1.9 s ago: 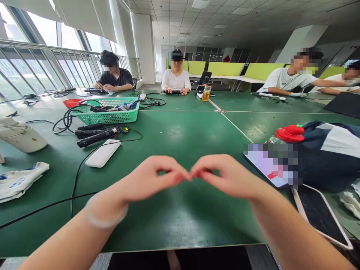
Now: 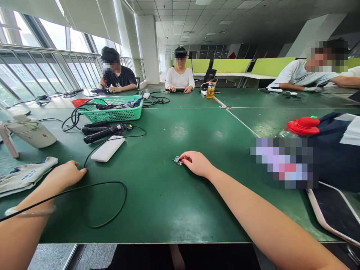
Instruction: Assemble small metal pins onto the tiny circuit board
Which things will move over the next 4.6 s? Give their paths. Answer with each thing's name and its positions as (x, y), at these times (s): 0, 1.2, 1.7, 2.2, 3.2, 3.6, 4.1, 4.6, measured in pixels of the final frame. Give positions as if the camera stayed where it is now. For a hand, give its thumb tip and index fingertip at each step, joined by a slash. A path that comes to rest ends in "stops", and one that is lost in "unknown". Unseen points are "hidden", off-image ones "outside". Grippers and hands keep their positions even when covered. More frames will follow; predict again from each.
black cable: hidden hidden (90, 134) (105, 164) (115, 169) (121, 172) (72, 173) (75, 179)
right hand: (184, 161)/(180, 161) (184, 161)/(180, 161) (183, 161)/(180, 161) (183, 161)/(180, 162) (152, 189)/(150, 176) (135, 178)/(135, 173) (65, 202)/(58, 208) (147, 163)/(139, 168)

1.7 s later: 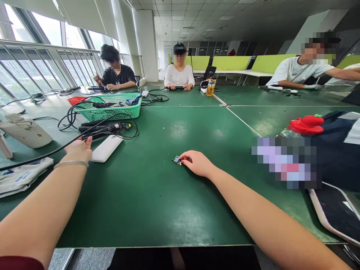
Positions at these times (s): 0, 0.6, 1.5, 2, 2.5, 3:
black cable: (87, 133) (103, 165) (113, 169) (119, 172) (66, 176) (70, 182)
left hand: (80, 141)/(88, 136) (103, 148)/(97, 150) unknown
right hand: (183, 161)/(179, 161) (183, 161)/(179, 161) (151, 191)/(149, 176) (134, 179)/(133, 174) (58, 207)/(49, 215) (145, 165)/(137, 169)

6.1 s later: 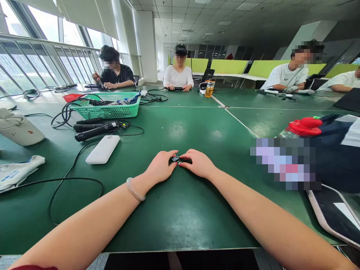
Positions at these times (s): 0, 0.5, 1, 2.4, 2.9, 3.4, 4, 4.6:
left hand: (175, 162)/(177, 151) (175, 160)/(177, 157) (175, 157)/(176, 152) (176, 161)/(179, 154) (176, 161)/(179, 154) (175, 161)/(179, 154) (176, 161)/(178, 154) (181, 169)/(176, 162)

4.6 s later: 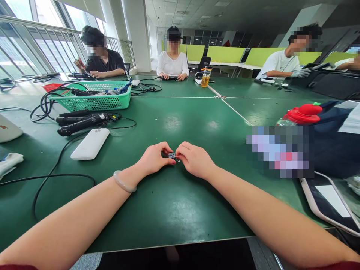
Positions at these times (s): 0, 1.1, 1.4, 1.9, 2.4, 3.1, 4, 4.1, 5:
tiny circuit board: (172, 155) (165, 150) (165, 150) (167, 152) (168, 154) (170, 155) (171, 152) (171, 153) (171, 150)
left hand: (175, 162)/(170, 155) (169, 154)/(164, 149) (169, 155)/(164, 150) (170, 157)/(165, 152) (171, 159)/(165, 154) (174, 161)/(168, 155) (177, 158)/(167, 153) (178, 158)/(168, 153) (178, 154)/(167, 150)

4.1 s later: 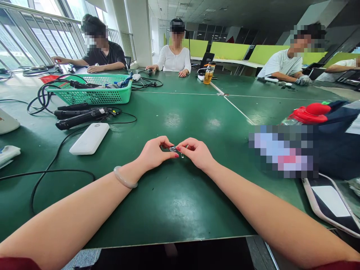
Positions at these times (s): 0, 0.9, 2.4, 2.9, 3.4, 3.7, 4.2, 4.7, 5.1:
right hand: (176, 147)/(178, 150) (179, 148)/(176, 148) (188, 152)/(184, 156) (187, 154)/(184, 155) (187, 152)/(186, 154) (188, 150)/(188, 154) (182, 149)/(180, 153) (182, 151)/(177, 150) (183, 152)/(180, 153)

